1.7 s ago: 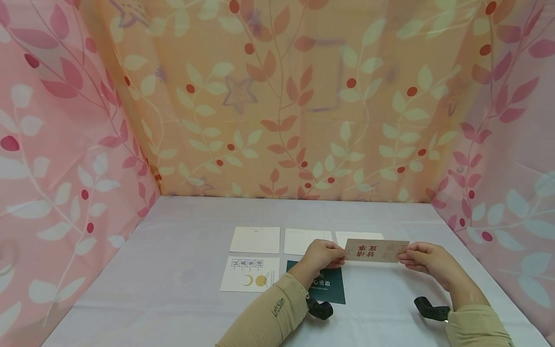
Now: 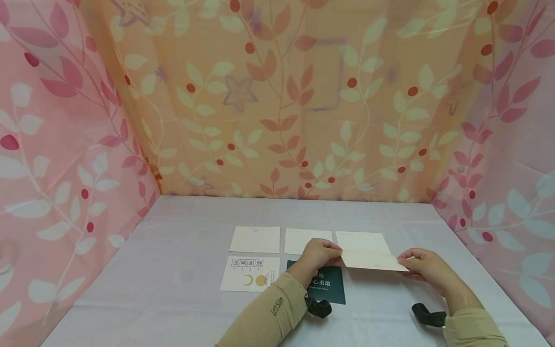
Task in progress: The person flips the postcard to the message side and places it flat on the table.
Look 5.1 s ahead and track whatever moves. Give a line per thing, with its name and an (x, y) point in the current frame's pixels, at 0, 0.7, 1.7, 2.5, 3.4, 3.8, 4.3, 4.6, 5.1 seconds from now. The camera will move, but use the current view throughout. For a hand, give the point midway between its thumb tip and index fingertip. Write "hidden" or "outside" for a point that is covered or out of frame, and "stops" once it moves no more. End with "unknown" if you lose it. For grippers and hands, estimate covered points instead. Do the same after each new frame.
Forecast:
beige postcard with red characters: (372, 261) (369, 261) (367, 260) (370, 262) (373, 270) (373, 274) (375, 276) stops
left hand: (343, 253) (339, 251) (336, 250) (338, 254) (340, 261) (340, 263) (341, 266) stops
right hand: (397, 263) (396, 265) (394, 264) (400, 265) (403, 274) (403, 277) stops

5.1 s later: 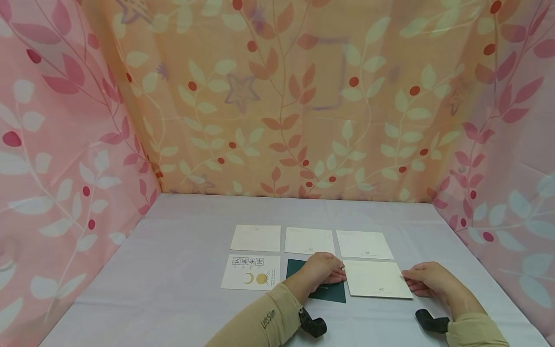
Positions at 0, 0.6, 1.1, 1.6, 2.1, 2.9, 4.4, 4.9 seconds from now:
left hand: (343, 269) (343, 268) (344, 268) (335, 261) (320, 256) (291, 257) (282, 258) (280, 257)
right hand: (405, 279) (405, 278) (401, 271) (386, 261) (369, 255) (353, 256) (343, 267) (343, 267)

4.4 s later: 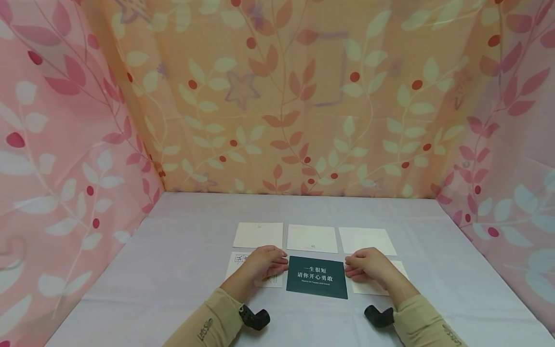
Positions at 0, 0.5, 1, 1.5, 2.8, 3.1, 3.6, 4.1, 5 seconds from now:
dark green postcard with white text: (317, 277) (317, 277) (317, 276) (317, 274) (317, 273) (316, 273) (316, 270) (313, 264) (313, 262)

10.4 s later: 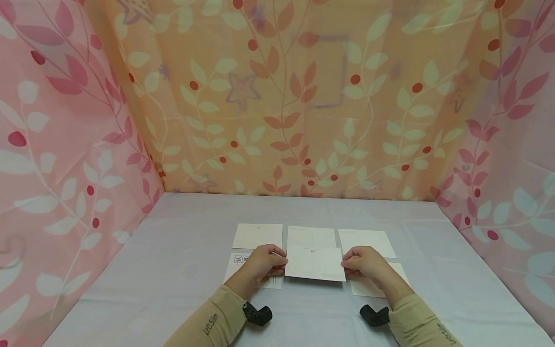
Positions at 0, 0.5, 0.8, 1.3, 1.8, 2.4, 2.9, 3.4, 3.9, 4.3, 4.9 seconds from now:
left hand: (286, 261) (286, 260) (285, 259) (284, 261) (283, 262) (283, 263) (282, 264) (282, 263) (277, 260) (265, 259) (246, 257)
right hand: (341, 266) (341, 266) (340, 267) (340, 269) (339, 270) (339, 272) (340, 273) (340, 270) (333, 260) (316, 257) (292, 258)

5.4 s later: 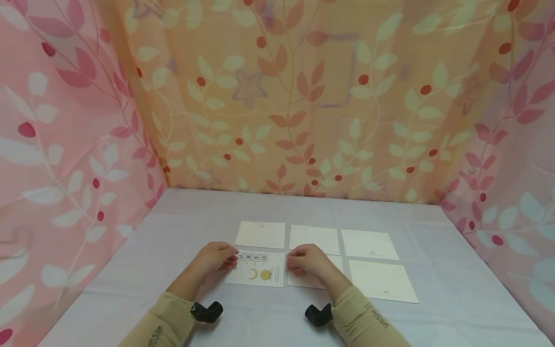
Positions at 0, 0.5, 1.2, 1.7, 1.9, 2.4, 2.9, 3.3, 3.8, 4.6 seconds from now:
left hand: (234, 255) (224, 257) (221, 251) (222, 251) (223, 253) stops

